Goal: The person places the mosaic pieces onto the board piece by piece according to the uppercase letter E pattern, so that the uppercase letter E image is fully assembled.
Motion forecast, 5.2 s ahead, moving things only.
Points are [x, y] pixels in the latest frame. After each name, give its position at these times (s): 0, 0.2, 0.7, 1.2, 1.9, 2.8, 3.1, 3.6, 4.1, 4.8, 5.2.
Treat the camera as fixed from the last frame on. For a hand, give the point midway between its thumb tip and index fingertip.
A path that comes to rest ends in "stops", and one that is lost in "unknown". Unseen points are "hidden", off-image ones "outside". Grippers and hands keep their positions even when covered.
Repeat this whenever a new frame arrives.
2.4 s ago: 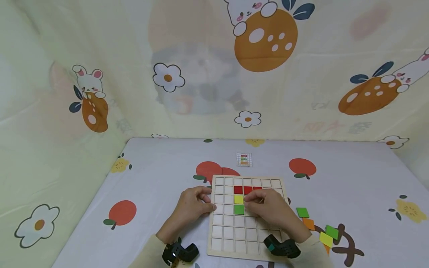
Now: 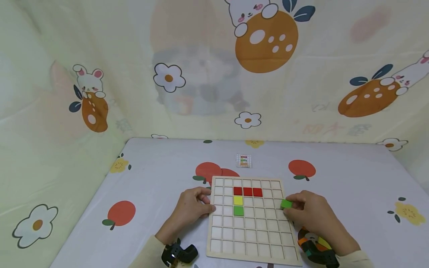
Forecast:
green square tile: [286, 204] [273, 207] [255, 210] [250, 211] stops
green square tile: [331, 234] [331, 234] [331, 234] [331, 234] [331, 234] [331, 234] [331, 234] [331, 233] [331, 233] [325, 230] [324, 227]
right hand: [288, 205] [276, 206] [259, 209] [255, 210] [255, 210] [254, 210] [260, 207] [307, 214] [330, 229] [324, 226] [322, 223]

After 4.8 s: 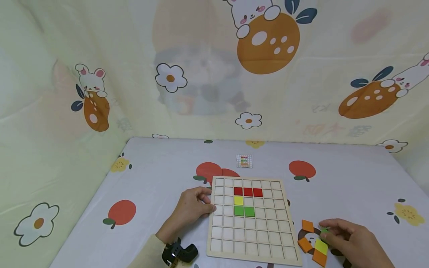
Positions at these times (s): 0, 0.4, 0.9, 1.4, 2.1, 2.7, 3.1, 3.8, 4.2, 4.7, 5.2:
green square tile: [324, 230] [324, 227] [322, 230] [307, 220] [264, 212] [261, 212] stops
right hand: [324, 227] [322, 223] [322, 228] [308, 219] [268, 211] [266, 212] [266, 212] [265, 211] [266, 211] [266, 210] [306, 223]

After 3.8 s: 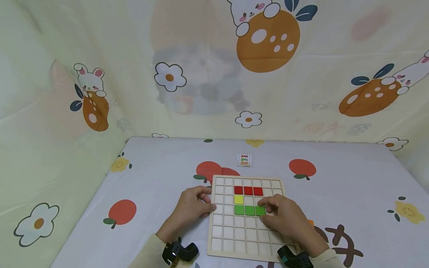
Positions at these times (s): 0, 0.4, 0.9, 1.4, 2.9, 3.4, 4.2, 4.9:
yellow square tile: hidden hidden hidden hidden [328, 241] [314, 231] [250, 220] [242, 219]
right hand: [265, 210] [266, 210] [266, 208] [307, 222] [329, 241] [313, 230] [253, 221] [245, 219]

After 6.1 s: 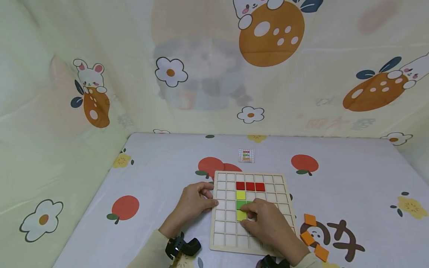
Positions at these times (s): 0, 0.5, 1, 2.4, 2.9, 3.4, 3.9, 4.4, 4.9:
orange square tile: [310, 220] [310, 220] hidden [304, 222] [302, 220] [299, 217] [260, 224] [247, 226] [243, 227]
right hand: [246, 215] [253, 211] [298, 205] [306, 215] [304, 218] [300, 217] [264, 224] [251, 227] [247, 226]

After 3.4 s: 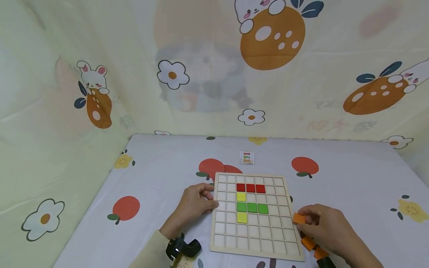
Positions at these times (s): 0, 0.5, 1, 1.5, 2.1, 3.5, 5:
orange square tile: [299, 219] [260, 226] [247, 228] [243, 228] stops
right hand: [301, 219] [264, 226] [251, 228] [247, 228] [245, 228] [259, 209] [308, 237]

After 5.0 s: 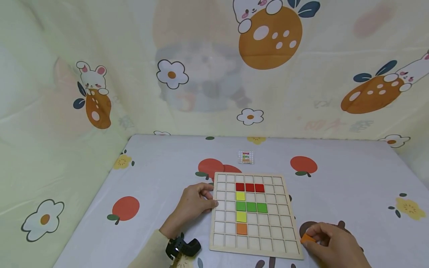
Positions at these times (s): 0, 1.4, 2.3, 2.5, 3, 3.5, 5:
orange square tile: [308, 240] [286, 228] [256, 228] stops
right hand: [308, 235] [288, 228] [260, 229] [260, 229] [258, 228] [258, 228] [276, 226]

